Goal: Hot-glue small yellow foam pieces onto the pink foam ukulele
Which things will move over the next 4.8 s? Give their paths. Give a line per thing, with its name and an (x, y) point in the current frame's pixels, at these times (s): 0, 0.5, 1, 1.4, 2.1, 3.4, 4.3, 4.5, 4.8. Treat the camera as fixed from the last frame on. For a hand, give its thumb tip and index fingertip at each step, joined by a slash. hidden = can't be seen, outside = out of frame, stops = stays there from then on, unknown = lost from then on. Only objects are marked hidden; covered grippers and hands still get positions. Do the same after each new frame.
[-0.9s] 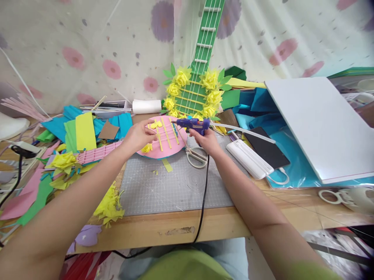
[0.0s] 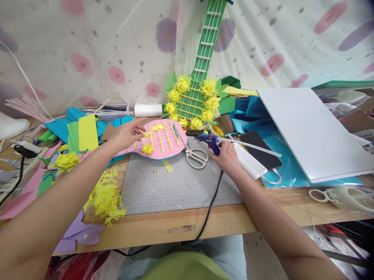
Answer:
thin wooden stick: (182, 138) (182, 138) (188, 139) (201, 122) (198, 123) (182, 133) stops
left hand: (144, 135)/(146, 119) (147, 136)/(152, 125) (151, 135)/(155, 127) (149, 137)/(155, 129) (148, 141)/(157, 132) (148, 142)/(158, 135) (154, 132)/(155, 134) (154, 134)/(155, 138) (154, 135)/(155, 139)
right hand: (209, 151)/(215, 146) (197, 154)/(193, 148) (187, 148)/(184, 148) (209, 120)/(201, 116) (198, 118)/(195, 118) (178, 130)/(180, 133) stops

